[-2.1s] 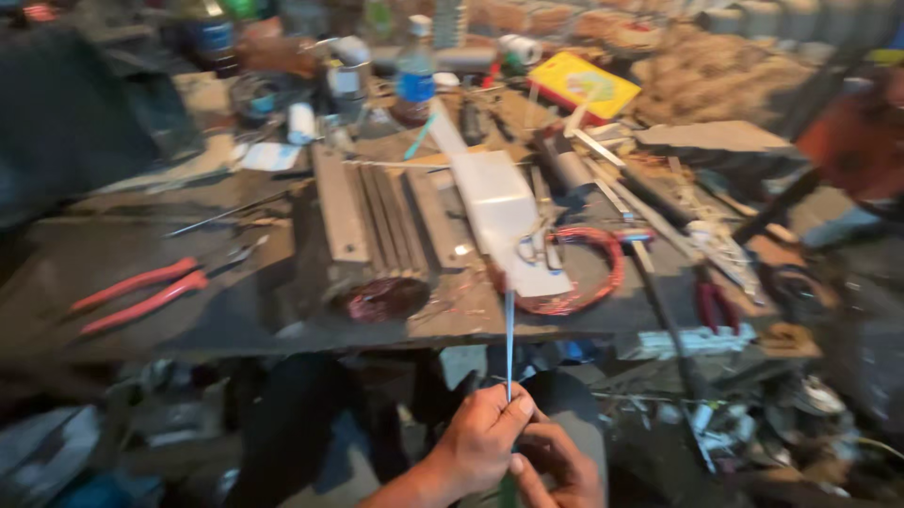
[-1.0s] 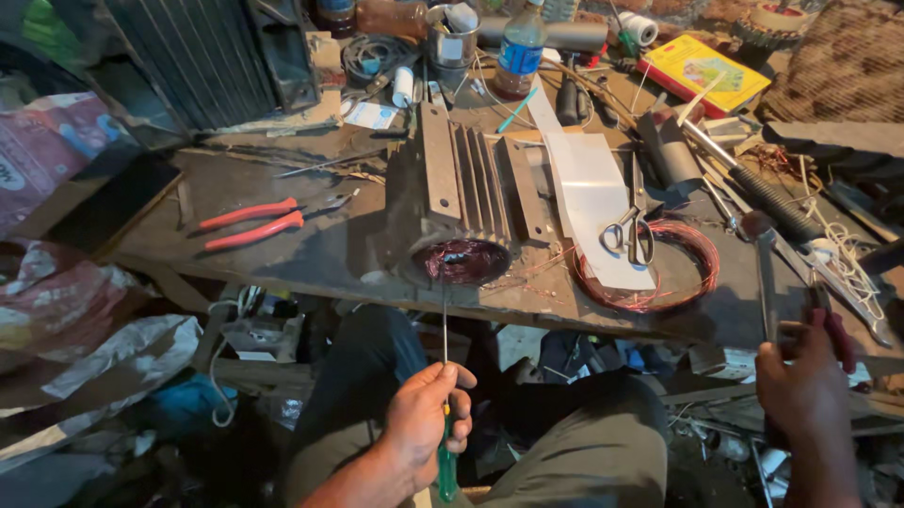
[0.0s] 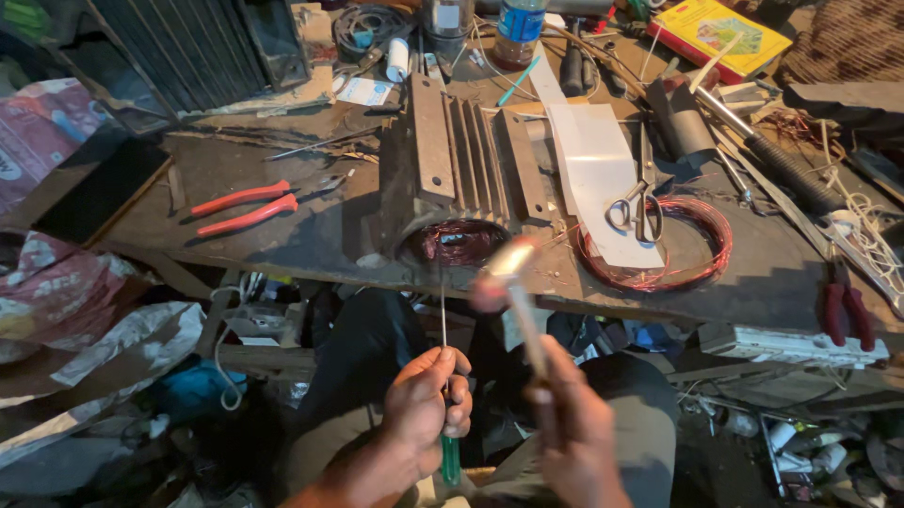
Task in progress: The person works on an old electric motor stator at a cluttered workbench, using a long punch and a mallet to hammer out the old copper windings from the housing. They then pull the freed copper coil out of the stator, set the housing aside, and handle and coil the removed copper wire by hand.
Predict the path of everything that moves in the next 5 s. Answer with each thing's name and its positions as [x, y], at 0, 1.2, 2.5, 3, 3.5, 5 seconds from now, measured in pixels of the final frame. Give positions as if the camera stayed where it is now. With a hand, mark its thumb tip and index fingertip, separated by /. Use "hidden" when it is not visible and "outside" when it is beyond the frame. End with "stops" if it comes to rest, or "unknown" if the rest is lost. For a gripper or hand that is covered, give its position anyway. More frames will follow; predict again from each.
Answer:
green-handled screwdriver: [445, 361] [443, 372] [440, 400] [437, 408] [436, 411] [421, 377]
red-tipped mallet: [530, 336] [470, 361] [541, 380] [554, 389] [539, 388] [466, 373]
left hand: [446, 351]/[460, 368] [455, 373]/[456, 390] [440, 403]/[460, 435] [443, 408]/[457, 443] [439, 411]/[453, 438] [441, 378]/[434, 395]
right hand: [533, 393]/[537, 344] [497, 415]/[487, 361] [528, 428]/[554, 383] [538, 423]/[553, 392] [536, 424]/[550, 382] [489, 420]/[493, 366]

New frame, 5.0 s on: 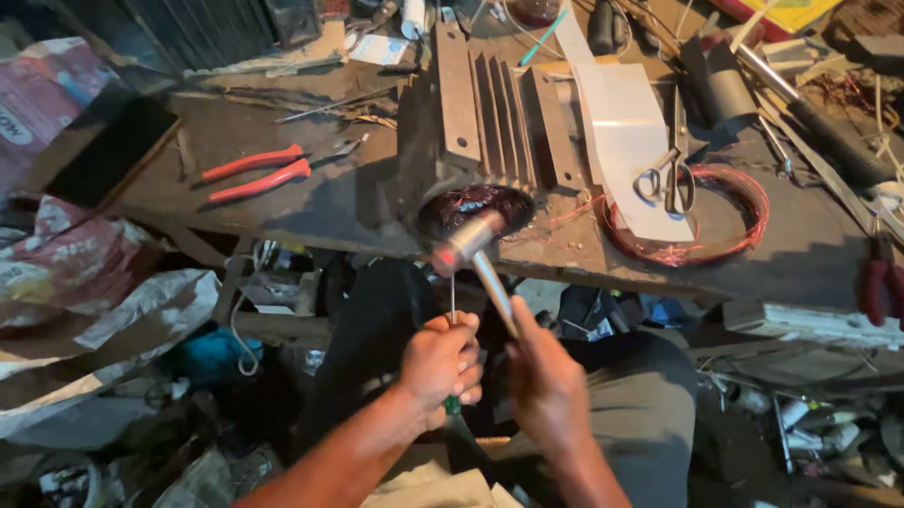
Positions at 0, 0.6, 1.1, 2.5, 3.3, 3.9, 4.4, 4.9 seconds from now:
green-handled screwdriver: [453, 313] [457, 284] [454, 282] [493, 360] [601, 353] [577, 331] [563, 327] [574, 331]
red-tipped mallet: [501, 303] [592, 316] [495, 294] [809, 275] stops
left hand: [472, 315]/[466, 330] [486, 305]/[479, 312] [484, 302]/[467, 307] [493, 382]/[491, 392] [527, 353]/[522, 339] [443, 33]/[433, 73] [513, 15]/[484, 45] [530, 41]/[486, 74]
right hand: [520, 353]/[525, 300] [578, 340]/[592, 298] [522, 332]/[527, 282] [810, 286]/[829, 255] [585, 345]/[553, 349] [566, 334]/[544, 340] [552, 333]/[531, 345] [563, 335]/[542, 346]

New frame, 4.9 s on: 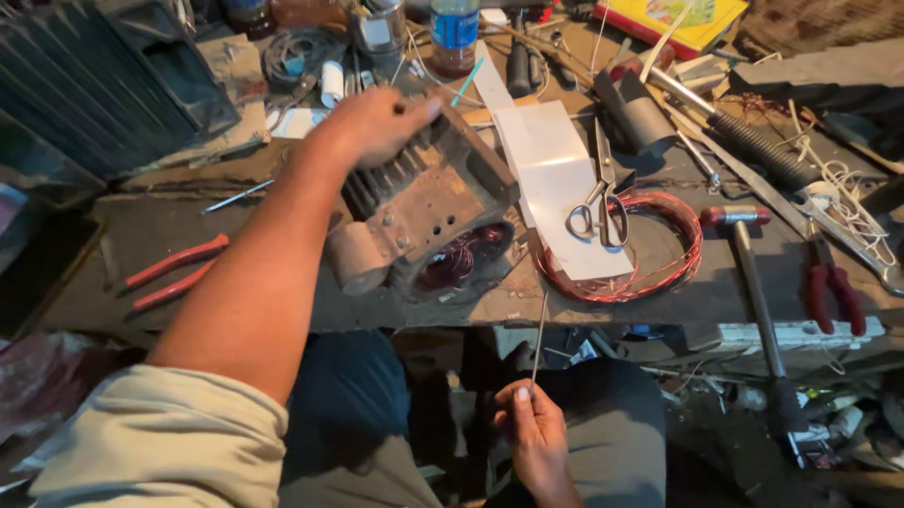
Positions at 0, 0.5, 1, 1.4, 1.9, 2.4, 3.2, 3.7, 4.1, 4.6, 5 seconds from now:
green-handled screwdriver: [533, 381] [518, 385] [518, 388] [517, 391] [510, 386] [510, 390] [419, 411] [433, 393] [447, 370] stops
red-tipped mallet: [759, 305] [759, 305] [759, 305] [759, 305] [759, 305] [759, 305] [759, 305] [748, 288] [761, 285] [761, 280] [741, 265]
finned motor stator housing: [421, 195] [425, 202] [418, 197] [421, 195] [388, 201] stops
left hand: [437, 105]/[407, 135] [400, 127]/[365, 144] [410, 112]/[365, 99] [423, 246]/[407, 221] [342, 215]/[320, 187] [486, 447]/[480, 418] [412, 435]/[425, 435] [431, 387]/[448, 413] [443, 363]/[465, 393] stops
right hand: [522, 387]/[503, 401] [507, 395]/[489, 409] [504, 395]/[486, 405] [500, 400]/[486, 403] [491, 396]/[479, 399] [517, 391]/[476, 382] [479, 319]/[494, 289] [729, 305]/[774, 292] [758, 319]/[791, 308] [760, 329]/[797, 293] [725, 330]/[765, 290]

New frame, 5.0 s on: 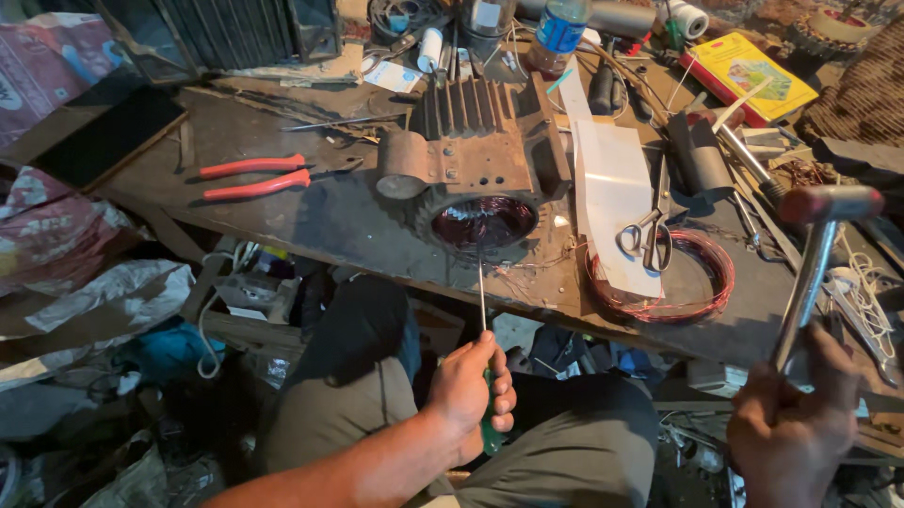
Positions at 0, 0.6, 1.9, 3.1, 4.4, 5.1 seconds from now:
green-handled screwdriver: [484, 339] [484, 341] [482, 342] [498, 317] [493, 290] [489, 285]
red-tipped mallet: [799, 310] [753, 304] [523, 326] [534, 304] [525, 306] [528, 298]
left hand: [487, 333]/[496, 363] [483, 336]/[495, 366] [484, 332]/[490, 362] [508, 310]/[510, 336] [524, 303]/[508, 319] [520, 309]/[506, 320]
right hand: [763, 368]/[813, 339] [726, 366]/[771, 330] [559, 386]/[536, 331] [584, 364]/[554, 308] [564, 355]/[548, 307] [572, 348]/[554, 297]

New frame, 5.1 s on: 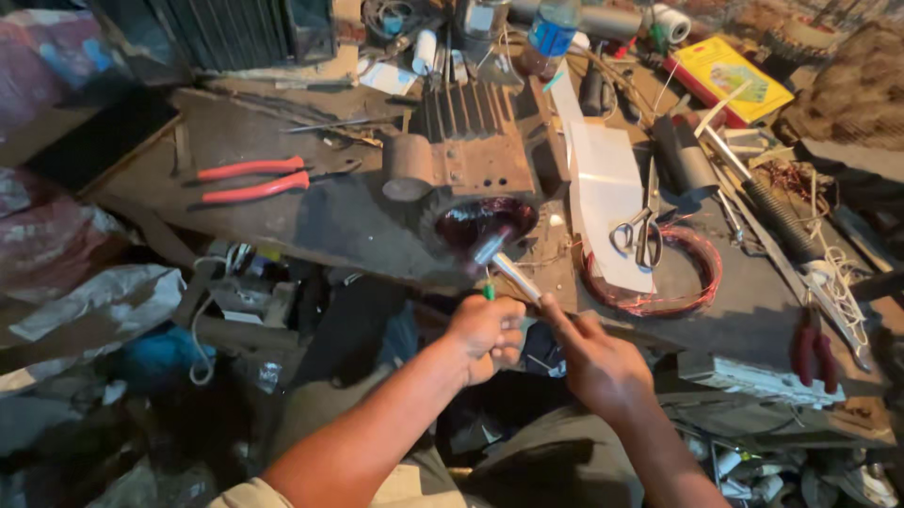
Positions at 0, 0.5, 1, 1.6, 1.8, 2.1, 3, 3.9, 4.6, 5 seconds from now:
green-handled screwdriver: [489, 282] [486, 291] [487, 278] [494, 289] [495, 289] [495, 290] [496, 294] [499, 288] [489, 292] [481, 265]
red-tipped mallet: [531, 294] [526, 312] [624, 300] [701, 302] stops
finned motor stator housing: [477, 164] [477, 164] [477, 164] [477, 164] [477, 164] [480, 177] [482, 177] stops
left hand: [520, 305]/[507, 316] [521, 318]/[515, 320] [516, 339]/[507, 346] [494, 262]/[473, 273] [552, 95]/[524, 74] [549, 118]/[520, 74] [549, 115]/[518, 83] stops
right hand: [573, 341]/[556, 292] [557, 352]/[547, 308] [632, 347]/[646, 306] [555, 309]/[557, 269] [466, 286]/[492, 254] [452, 308]/[471, 262] [505, 367]/[502, 305] [509, 358]/[502, 305] [497, 364]/[489, 307] [469, 330]/[474, 299]

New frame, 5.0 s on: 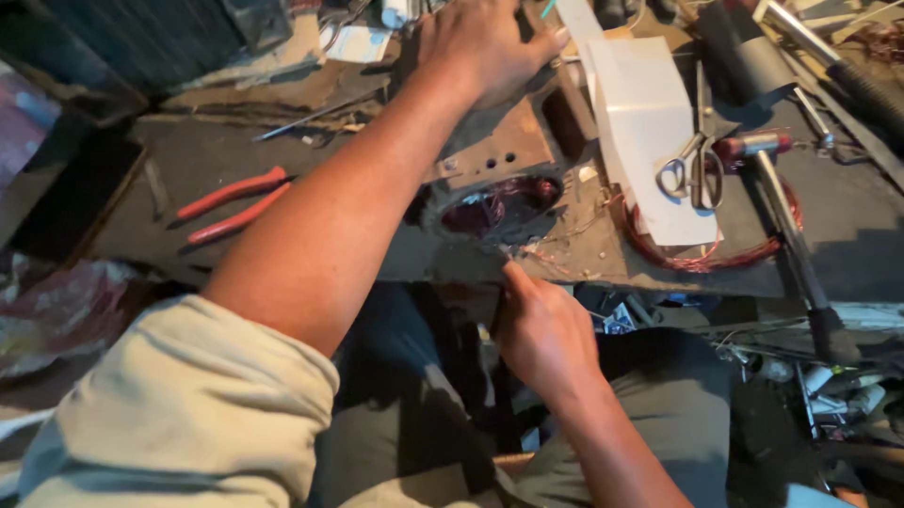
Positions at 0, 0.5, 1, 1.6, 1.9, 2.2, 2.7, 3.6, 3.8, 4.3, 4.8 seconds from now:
green-handled screwdriver: [506, 257] hidden hidden [492, 253] [492, 253] [492, 253] [492, 253] [492, 253] [492, 253] [492, 253] [491, 234]
red-tipped mallet: [791, 234] [791, 234] [791, 234] [787, 221] [824, 198] [722, 289] [556, 328] [665, 283] [830, 248] [841, 254] [841, 254]
right hand: [508, 316]/[507, 281] [490, 251]/[488, 226] [488, 255]/[487, 232] [777, 251]/[826, 266] [835, 235]/[865, 238] [699, 331]/[714, 306] [594, 367]/[595, 328] [706, 331]/[688, 290] [807, 306]/[846, 262] [638, 255]/[642, 239] [498, 270]/[509, 244]

